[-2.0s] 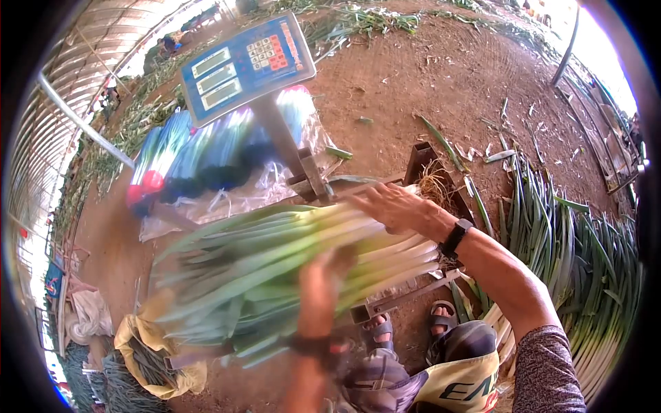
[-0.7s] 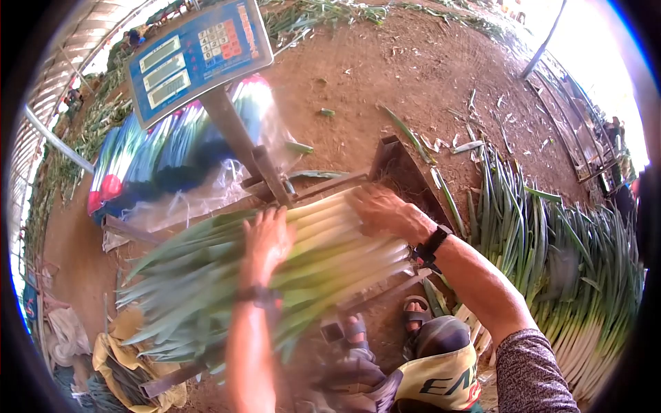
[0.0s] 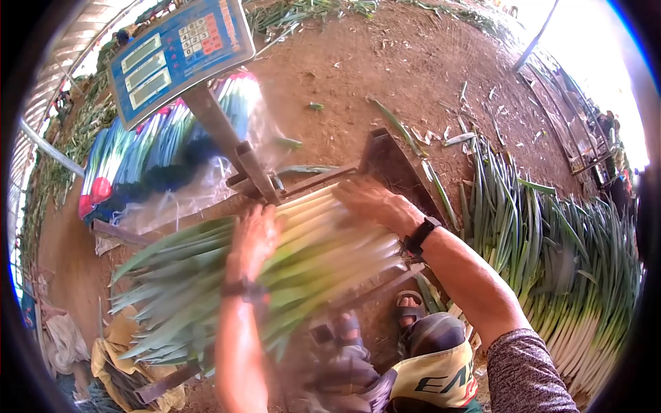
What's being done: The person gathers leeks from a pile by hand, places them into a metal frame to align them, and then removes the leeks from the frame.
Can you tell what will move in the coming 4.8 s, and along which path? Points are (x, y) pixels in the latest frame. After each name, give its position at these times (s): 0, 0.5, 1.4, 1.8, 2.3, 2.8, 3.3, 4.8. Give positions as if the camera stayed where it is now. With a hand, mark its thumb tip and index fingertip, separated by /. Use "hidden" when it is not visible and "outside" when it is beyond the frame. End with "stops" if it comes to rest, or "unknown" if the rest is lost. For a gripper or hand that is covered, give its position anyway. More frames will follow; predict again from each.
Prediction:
bunch of leeks: hidden hidden hidden (520, 290) (537, 297) (511, 297) (505, 292) (525, 293)
left hand: (283, 222)/(272, 209) (255, 274)/(243, 234) (241, 305)/(226, 280) (369, 390)/(342, 372) (435, 379)/(426, 365) (416, 372)/(418, 359) (421, 375)/(421, 362) (424, 373)/(422, 361)
right hand: (341, 222)/(338, 192) (341, 223)/(338, 197) (539, 317)/(534, 320) (500, 347)/(502, 345) (524, 346)/(522, 342) (485, 345)/(491, 342) (477, 342)/(481, 341) (507, 339)/(504, 334)

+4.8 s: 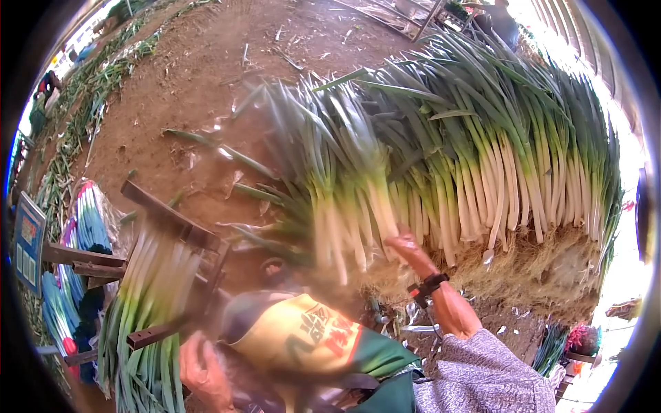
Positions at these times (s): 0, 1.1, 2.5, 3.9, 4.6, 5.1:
bunch of leeks: (374, 186) (368, 188) (365, 205) (322, 204) (86, 356) (150, 330)
left hand: (204, 345)/(197, 336) (203, 340)/(199, 329) (362, 242)/(364, 247) (325, 226)/(323, 209) (85, 389)/(75, 366) (159, 357)/(160, 348)
right hand: (384, 244)/(382, 240) (372, 242)/(375, 238) (392, 297)/(390, 290) (402, 335)/(393, 299) (109, 299)/(98, 299) (171, 262)/(163, 264)

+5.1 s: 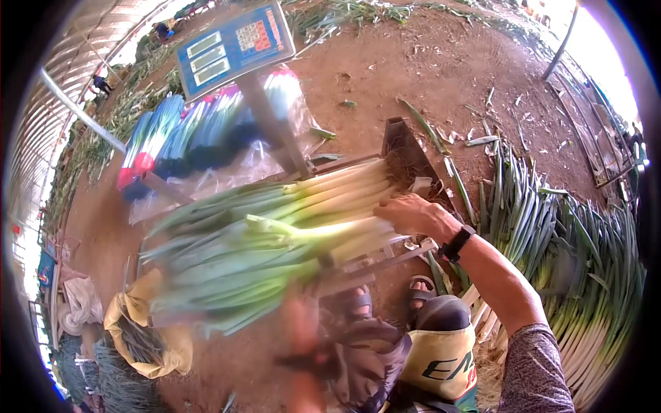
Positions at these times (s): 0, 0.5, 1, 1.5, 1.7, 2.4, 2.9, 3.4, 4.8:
bunch of leeks: (284, 243) (290, 236) (290, 242) (300, 238) (297, 241) hidden hidden hidden hidden
bunch of leeks: hidden hidden hidden hidden hidden hidden hidden (517, 273) (588, 278)
left hand: (291, 280)/(297, 272) (316, 252)/(302, 237) (314, 234)/(309, 214) (320, 242)/(316, 225) (321, 247)/(314, 229) (296, 247)/(286, 234) (296, 249)/(291, 232) (298, 248)/(295, 232) (304, 248)/(300, 230)
right hand: (395, 221)/(383, 214) (392, 200)/(385, 200) (387, 207)/(381, 204) (374, 224)/(375, 212) (376, 232)/(373, 218) (373, 233)/(369, 214) (415, 241)/(418, 229) (505, 306)/(505, 307) (579, 338)/(570, 324)

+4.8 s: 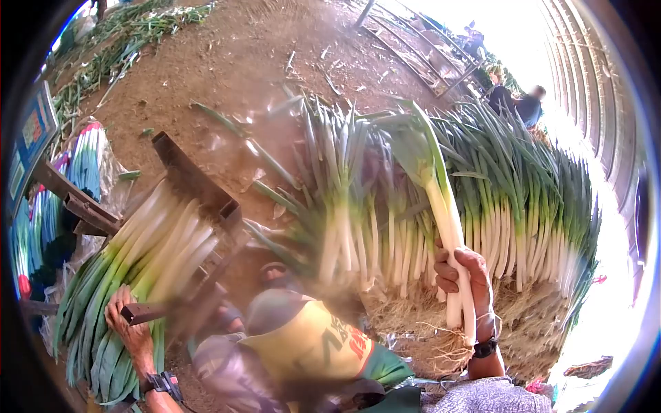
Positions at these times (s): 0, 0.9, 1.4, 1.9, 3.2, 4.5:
bunch of leeks: (435, 186) (75, 332) (111, 292) (108, 288) (131, 268) hidden
left hand: (134, 304)/(124, 289) (135, 304)/(129, 298) (131, 307)/(127, 297) (126, 296)/(114, 284) (128, 285)/(117, 270) (119, 283)/(110, 271)
right hand: (460, 253)/(440, 242) (120, 289)/(89, 274) (155, 249)/(136, 241) (159, 247)/(148, 229) (163, 248)/(154, 230) (348, 249)/(352, 247)

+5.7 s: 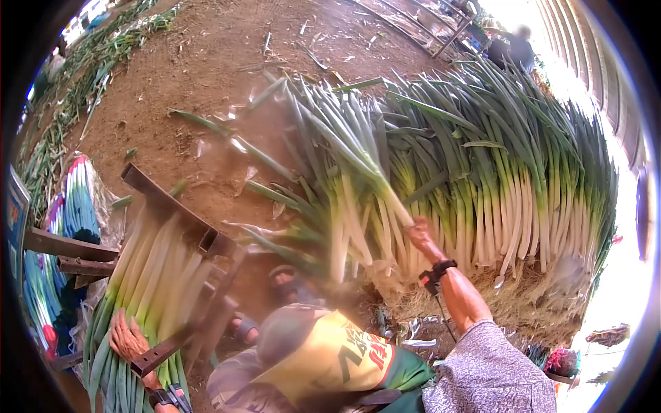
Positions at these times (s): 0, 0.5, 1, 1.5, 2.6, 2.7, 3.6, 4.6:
bunch of leeks: (377, 181) (360, 175) (345, 172) (350, 177) (278, 264) (269, 259) hidden (97, 325)
left hand: (129, 320)/(119, 310) (129, 321)/(119, 311) (130, 321)/(119, 311) (132, 321)/(121, 311) (331, 272)/(314, 241) (314, 257)/(282, 231) unknown
right hand: (414, 222)/(406, 221) (379, 230)/(381, 230) (363, 228)/(364, 227) (404, 259)/(396, 256) (415, 378)/(410, 355) (402, 382)/(400, 356) unknown

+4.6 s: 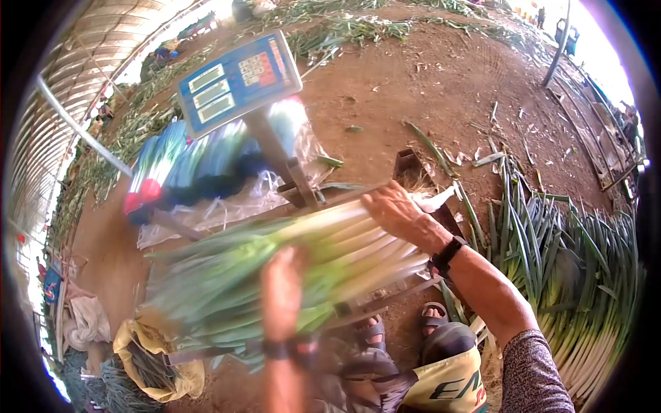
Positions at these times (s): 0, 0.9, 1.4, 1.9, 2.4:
bunch of leeks: (281, 239) (292, 236) (292, 235) (300, 228) (296, 223)
left hand: (285, 253)/(289, 245) (303, 253)/(295, 238) (308, 255)/(300, 244) (302, 241)/(295, 225) (301, 237)/(295, 219)
right hand: (370, 205)/(373, 206) (390, 217)/(390, 215) (394, 215)/(392, 217) (375, 220)/(372, 215) (365, 203)/(363, 195)

